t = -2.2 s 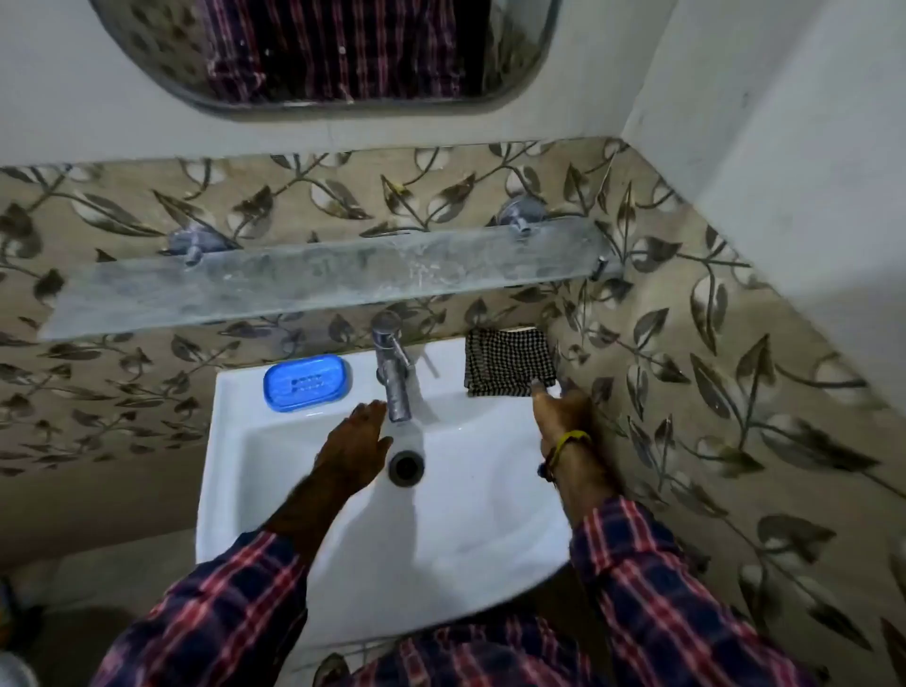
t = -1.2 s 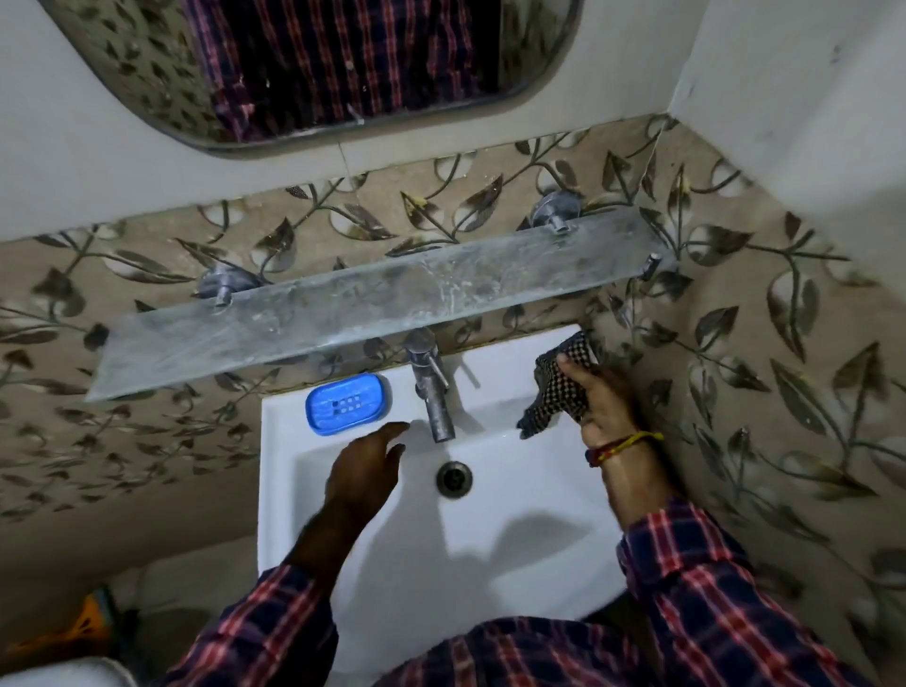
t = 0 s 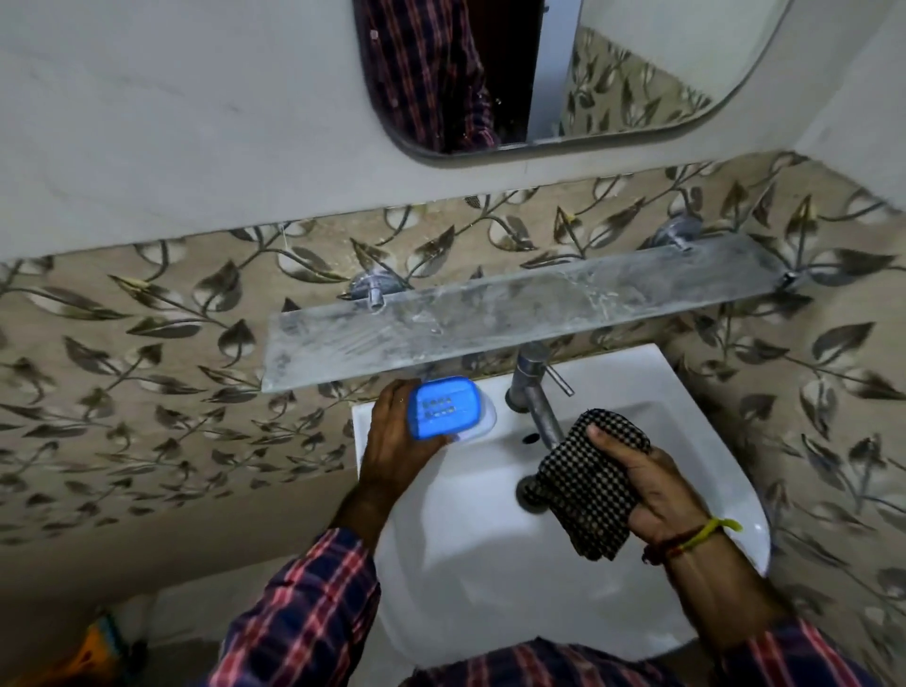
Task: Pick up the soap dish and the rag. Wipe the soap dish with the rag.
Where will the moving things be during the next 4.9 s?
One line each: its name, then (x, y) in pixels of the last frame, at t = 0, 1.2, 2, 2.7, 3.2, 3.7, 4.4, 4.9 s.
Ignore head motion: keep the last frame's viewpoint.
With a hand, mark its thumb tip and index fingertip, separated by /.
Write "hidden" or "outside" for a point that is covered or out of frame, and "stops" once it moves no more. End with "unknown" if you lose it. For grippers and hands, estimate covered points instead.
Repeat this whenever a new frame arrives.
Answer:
blue plastic soap dish: (444, 408) (510, 465) (532, 472) (544, 461) (532, 433) (529, 446) (507, 444) (494, 434)
black and white checkered rag: (593, 482) (586, 456) (546, 448) (599, 487) (601, 509) (591, 528) (547, 506) (547, 496)
left hand: (452, 440)/(419, 388) (469, 423)/(490, 400) (500, 413)/(535, 401) (517, 401)/(545, 384) (512, 389)/(539, 371) (523, 386)/(540, 373) (488, 382)/(515, 375) (466, 364)/(510, 385)
right hand: (582, 433)/(573, 438) (568, 433)/(568, 417) (547, 455)/(520, 411) (548, 432)/(537, 430) (550, 465)/(547, 471) (549, 499)/(541, 500) (555, 505)/(519, 499) (539, 497)/(530, 482)

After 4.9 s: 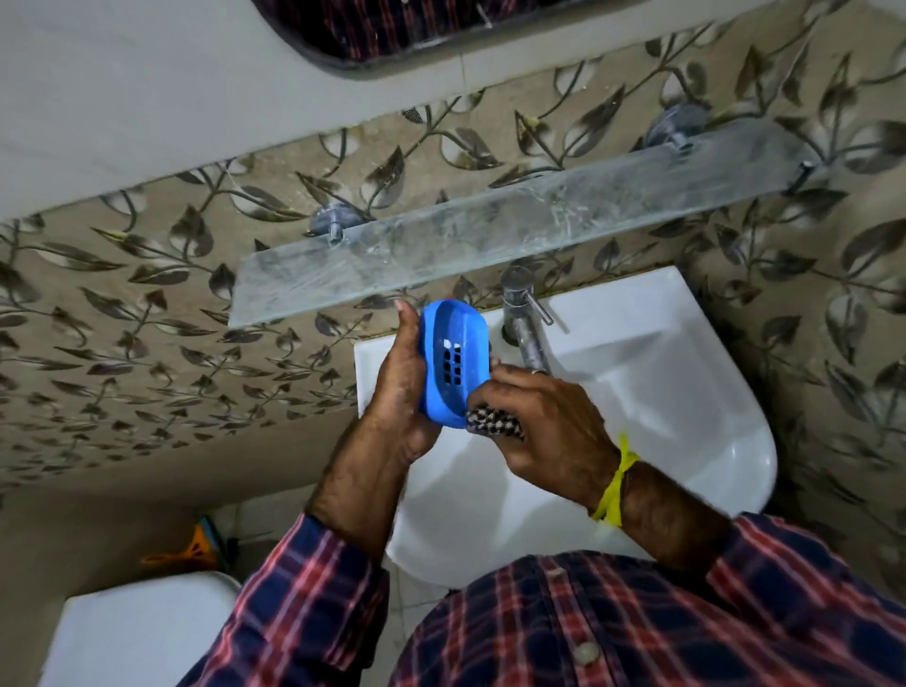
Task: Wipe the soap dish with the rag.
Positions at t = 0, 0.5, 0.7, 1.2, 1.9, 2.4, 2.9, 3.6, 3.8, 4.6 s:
blue plastic soap dish: (456, 364) (479, 362) (485, 384) (477, 355) (460, 373) (473, 369) (475, 355) (461, 380) (477, 392) (479, 419)
black and white checkered rag: (495, 422) (533, 407) (533, 420) (527, 431) (513, 411) (530, 417) (524, 423) (556, 396) (536, 387) (484, 410)
left hand: (408, 294)/(469, 315) (463, 338)/(469, 298) (463, 343)/(477, 319) (439, 295)/(477, 284) (407, 318)/(465, 319) (477, 368)/(454, 312) (453, 337)/(470, 306) (407, 320)/(478, 325) (426, 336)/(486, 335) (431, 368)/(491, 357)
right hand: (483, 423)/(473, 409) (478, 354)/(473, 350) (481, 370)/(482, 372) (475, 398)/(470, 393) (472, 407)/(490, 406) (477, 362)/(472, 367) (479, 357)/(470, 362) (516, 357)/(512, 344) (506, 356)/(510, 343) (472, 402)/(456, 355)

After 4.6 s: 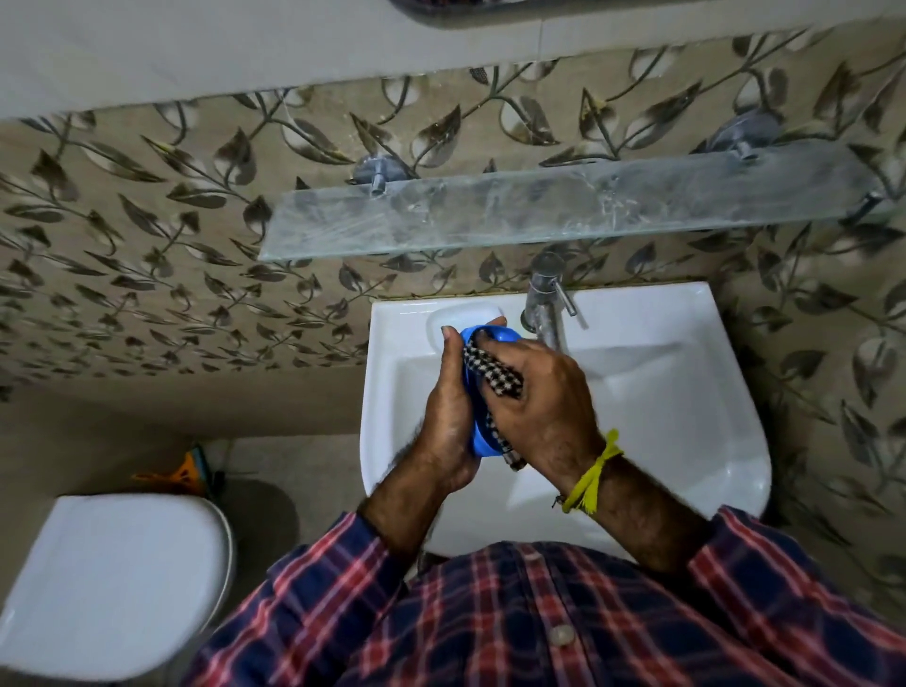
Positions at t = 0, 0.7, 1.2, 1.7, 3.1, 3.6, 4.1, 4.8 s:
blue plastic soap dish: (488, 392) (471, 390) (476, 376) (473, 371) (467, 408) (452, 413) (441, 394) (465, 385)
black and white checkered rag: (497, 382) (474, 408) (484, 413) (503, 411) (471, 380) (468, 389) (468, 396) (507, 454)
left hand: (451, 333)/(511, 335) (425, 333)/(488, 334) (430, 317)/(505, 337) (427, 308)/(501, 335) (426, 349)/(477, 354) (410, 354)/(462, 351) (397, 337)/(450, 333) (444, 320)/(487, 326)
right hand: (487, 373)/(479, 325) (479, 415)/(433, 371) (492, 418)/(443, 385) (514, 408)/(465, 397) (479, 392)/(459, 344) (469, 393)/(462, 359) (457, 391)/(452, 376) (494, 439)/(458, 425)

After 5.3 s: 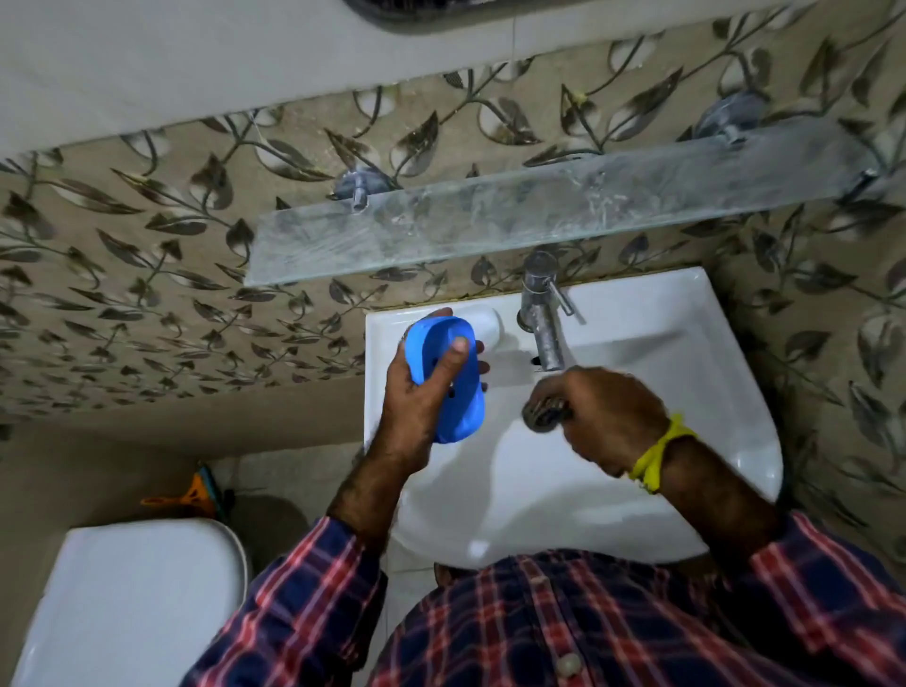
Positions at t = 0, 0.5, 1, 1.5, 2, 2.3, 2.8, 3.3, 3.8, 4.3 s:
blue plastic soap dish: (446, 378) (466, 405) (455, 404) (446, 401) (431, 418) (407, 413) (435, 415) (419, 430) (393, 431) (398, 424)
black and white checkered rag: (546, 412) (487, 372) (462, 381) (475, 379) (461, 375) (463, 383) (438, 396) (447, 412) (430, 433) (433, 403)
left hand: (463, 342)/(456, 327) (471, 381)/(472, 373) (455, 389)/(461, 366) (451, 378)/(451, 361) (444, 392)/(438, 377) (416, 384)/(411, 370) (426, 409)/(438, 399) (418, 414)/(414, 411) (394, 418)/(385, 408) (400, 406)/(385, 406)
right hand: (561, 416)/(526, 400) (496, 371)/(463, 329) (477, 383)/(440, 350) (494, 384)/(449, 335) (476, 379)/(432, 336) (461, 388)/(432, 330) (444, 402)/(414, 348) (443, 415)/(413, 366) (425, 439)/(395, 387) (441, 405)/(414, 379)

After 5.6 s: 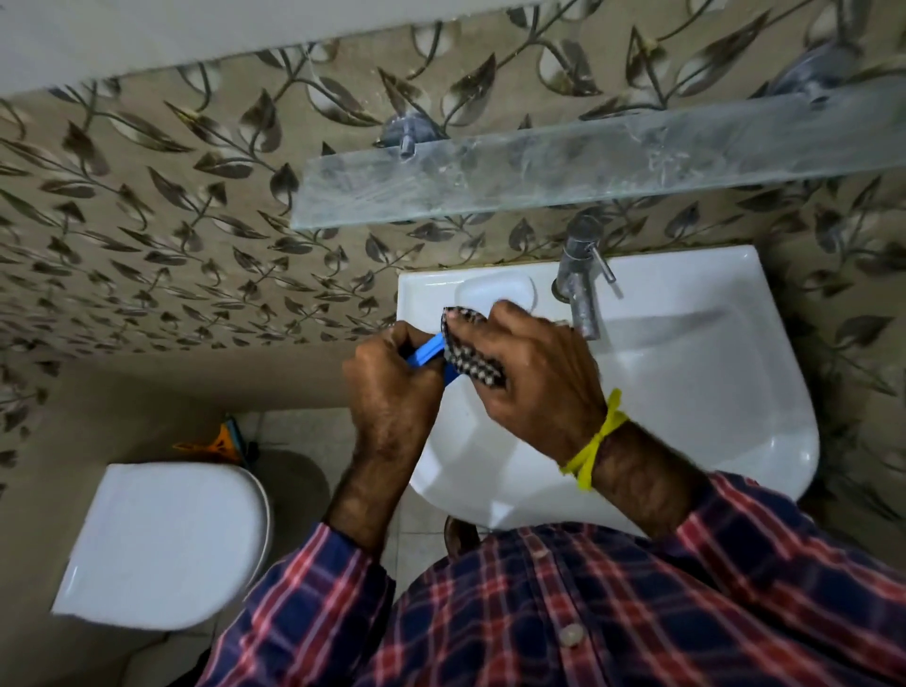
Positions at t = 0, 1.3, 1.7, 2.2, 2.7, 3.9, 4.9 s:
blue plastic soap dish: (439, 356) (457, 346) (479, 362) (459, 333) (455, 325) (460, 349) (456, 331)
black and white checkered rag: (470, 356) (492, 317) (496, 343) (493, 327) (520, 311) (497, 362) (507, 367)
left hand: (445, 354)/(442, 356) (467, 329)/(451, 320) (479, 352)/(484, 344) (463, 318)/(455, 299) (453, 305)/(438, 294) (423, 308)/(442, 320) (442, 285)/(453, 266)
right hand: (473, 358)/(449, 307) (493, 328)/(460, 268) (503, 346)/(470, 298) (488, 330)/(467, 275) (517, 315)/(494, 267) (520, 365)/(491, 339) (473, 364)/(473, 328)

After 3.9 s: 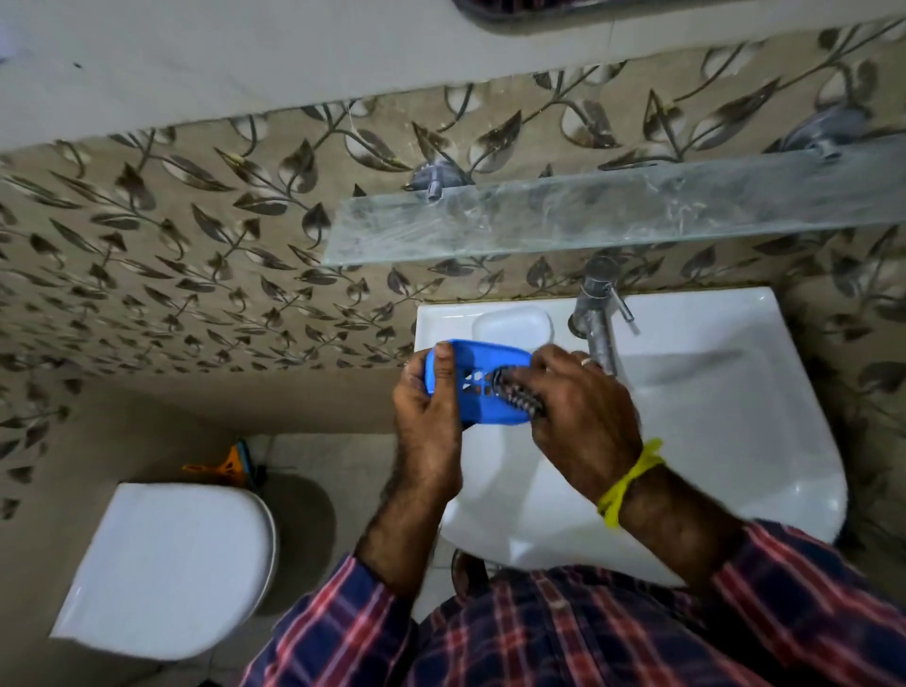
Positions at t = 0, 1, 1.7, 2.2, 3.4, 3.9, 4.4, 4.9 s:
blue plastic soap dish: (481, 382) (476, 364) (506, 386) (502, 374) (491, 376) (496, 403) (484, 389) (483, 364)
black and white checkered rag: (517, 395) (528, 402) (512, 389) (506, 412) (520, 404) (500, 390) (502, 369) (518, 377)
left hand: (446, 341)/(464, 353) (464, 319)/(475, 301) (459, 337)/(500, 317) (453, 324)/(501, 309) (430, 325)/(521, 342) (449, 344)/(499, 337) (459, 334)/(481, 345) (458, 312)/(480, 323)
right hand: (539, 399)/(511, 373) (494, 398)/(495, 362) (536, 384)/(498, 349) (525, 397)/(488, 375) (539, 398)/(504, 373) (519, 397)/(485, 361) (508, 374)/(491, 354) (527, 386)/(503, 364)

